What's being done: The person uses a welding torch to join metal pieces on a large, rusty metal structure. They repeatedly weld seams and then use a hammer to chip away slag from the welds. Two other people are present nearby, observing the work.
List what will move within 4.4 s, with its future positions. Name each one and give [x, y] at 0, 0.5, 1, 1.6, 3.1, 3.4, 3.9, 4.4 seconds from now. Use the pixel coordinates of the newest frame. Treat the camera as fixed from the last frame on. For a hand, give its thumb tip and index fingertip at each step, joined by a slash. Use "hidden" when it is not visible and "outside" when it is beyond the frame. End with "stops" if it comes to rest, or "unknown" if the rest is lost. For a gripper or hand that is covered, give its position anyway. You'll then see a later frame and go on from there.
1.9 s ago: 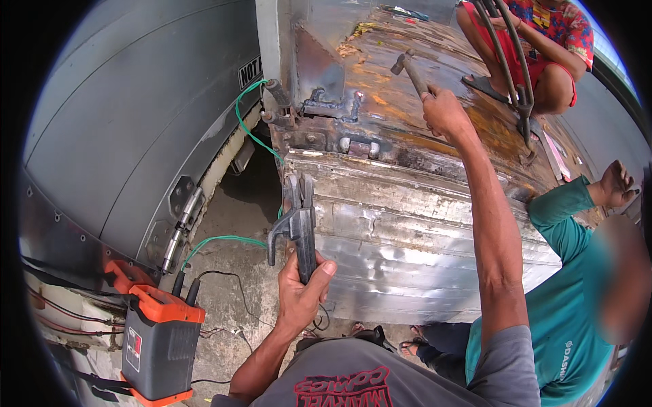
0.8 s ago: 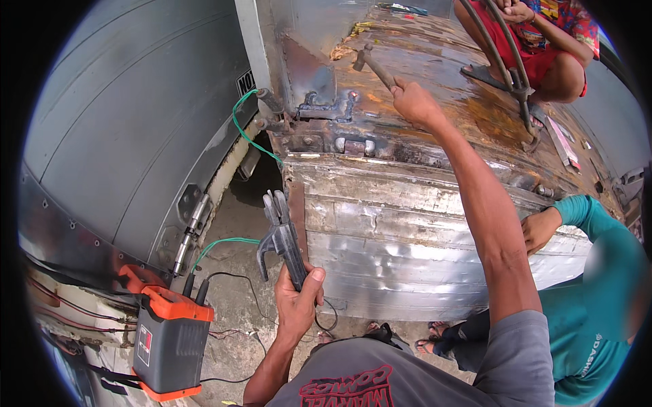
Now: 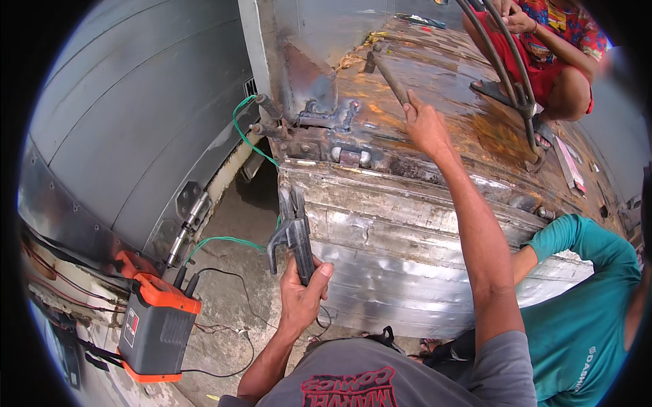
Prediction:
wooden-handled hammer: [390, 78] [395, 93] [442, 137] [442, 145] stops
black electrode holder: [297, 234] [299, 233] [320, 232] [335, 224] [352, 265] [382, 262] [377, 268] [350, 268]
left hand: [328, 265]/[320, 269] [328, 264]/[319, 268] [339, 265]/[331, 267] [340, 257]/[335, 254] [367, 283]/[363, 280] [396, 279]/[385, 278] [389, 289]/[379, 285] [364, 302]/[359, 303]
right hand: [406, 107]/[410, 97] [416, 108]/[422, 98] [462, 165]/[467, 153] [374, 262]/[367, 262] [566, 186]/[569, 190] [574, 202]/[582, 194] [576, 202]/[579, 199] [585, 260]/[583, 250]

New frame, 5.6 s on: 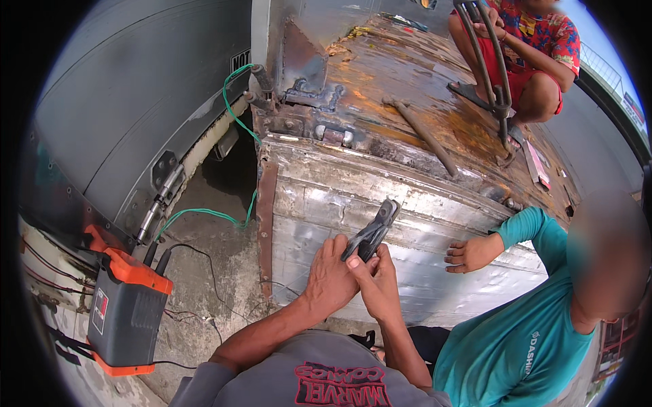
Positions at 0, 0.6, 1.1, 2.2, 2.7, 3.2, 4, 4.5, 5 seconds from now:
black electrode holder: [373, 233] [370, 237] [303, 264] [337, 289] [348, 290] [350, 288] [450, 252] [433, 171] [403, 186]
thin welding rod: [285, 288] [289, 305] [236, 326] [257, 282] [266, 276] [273, 281] [362, 155] [402, 96] [424, 96]
black welding cable: [216, 290] [216, 290] [216, 290] [216, 290] [216, 290] [216, 290] [216, 290] [216, 290] [290, 311]
left hand: [372, 265]/[356, 254] [365, 272]/[340, 261] [262, 336]/[255, 332] [281, 290]/[272, 281] [298, 285]/[290, 273] [301, 286]/[293, 273] [406, 215]/[400, 176] [405, 226]/[395, 212] [288, 307]/[279, 313]
right hand: [348, 257]/[360, 252] [346, 260]/[356, 248] [298, 289]/[309, 267] [341, 308]/[340, 280] [345, 314]/[350, 282] [347, 315]/[350, 282] [446, 291]/[459, 240] [429, 176]/[445, 165] [411, 197]/[395, 179]

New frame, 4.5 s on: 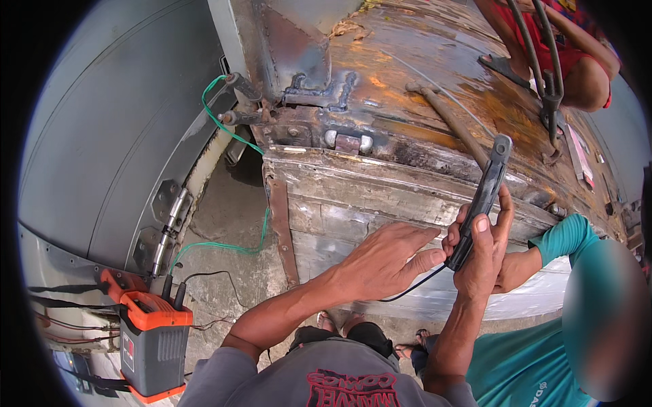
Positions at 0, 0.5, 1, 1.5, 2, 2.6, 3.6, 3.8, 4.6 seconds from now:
black electrode holder: [484, 198] [445, 213] [533, 211] [430, 254] [542, 200] [506, 166] [465, 151] [464, 152] [460, 152]
thin welding rod: [445, 93] [475, 93] [503, 96] [399, 122] [504, 83] [460, 85] [422, 85] stops
black welding cable: [238, 299] [317, 316] [307, 294] [269, 281] [318, 305] [437, 266] stops
left hand: [443, 268]/[434, 241] [318, 314]/[309, 318] [309, 296]/[306, 293] [267, 287]/[266, 282] [316, 310]/[314, 307] [431, 231]/[427, 222] [437, 225]/[446, 190] [436, 224]/[449, 189] [428, 213]/[447, 184]
right hand: [479, 213]/[498, 184] [454, 234]/[437, 197] [524, 233]/[516, 201] [412, 278]/[429, 233] [530, 229]/[536, 197] [481, 195]/[501, 169] [439, 174]/[459, 157] [440, 176]/[455, 159] [427, 186]/[458, 156]

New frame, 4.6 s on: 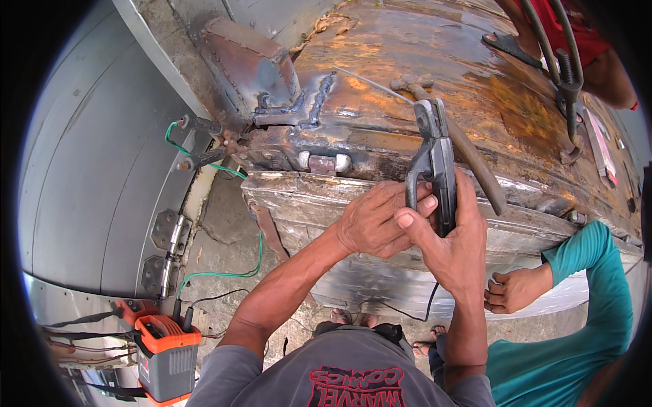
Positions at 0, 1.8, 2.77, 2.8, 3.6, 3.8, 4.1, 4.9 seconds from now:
black electrode holder: [439, 165] [462, 177] [445, 173] [445, 173] [444, 169] [444, 171] [444, 171] [450, 168]
thin welding rod: [377, 85] [396, 82] [379, 93] [379, 93] [377, 90] [379, 91] [380, 92] [386, 84]
left hand: [414, 230]/[431, 199] [419, 236]/[431, 209] stops
right hand: [396, 214]/[439, 166] [421, 224]/[452, 182] [411, 217]/[438, 176] [411, 219]/[439, 177] [409, 214]/[438, 172] [410, 216]/[439, 174] [408, 216]/[440, 174] [415, 213]/[438, 179]

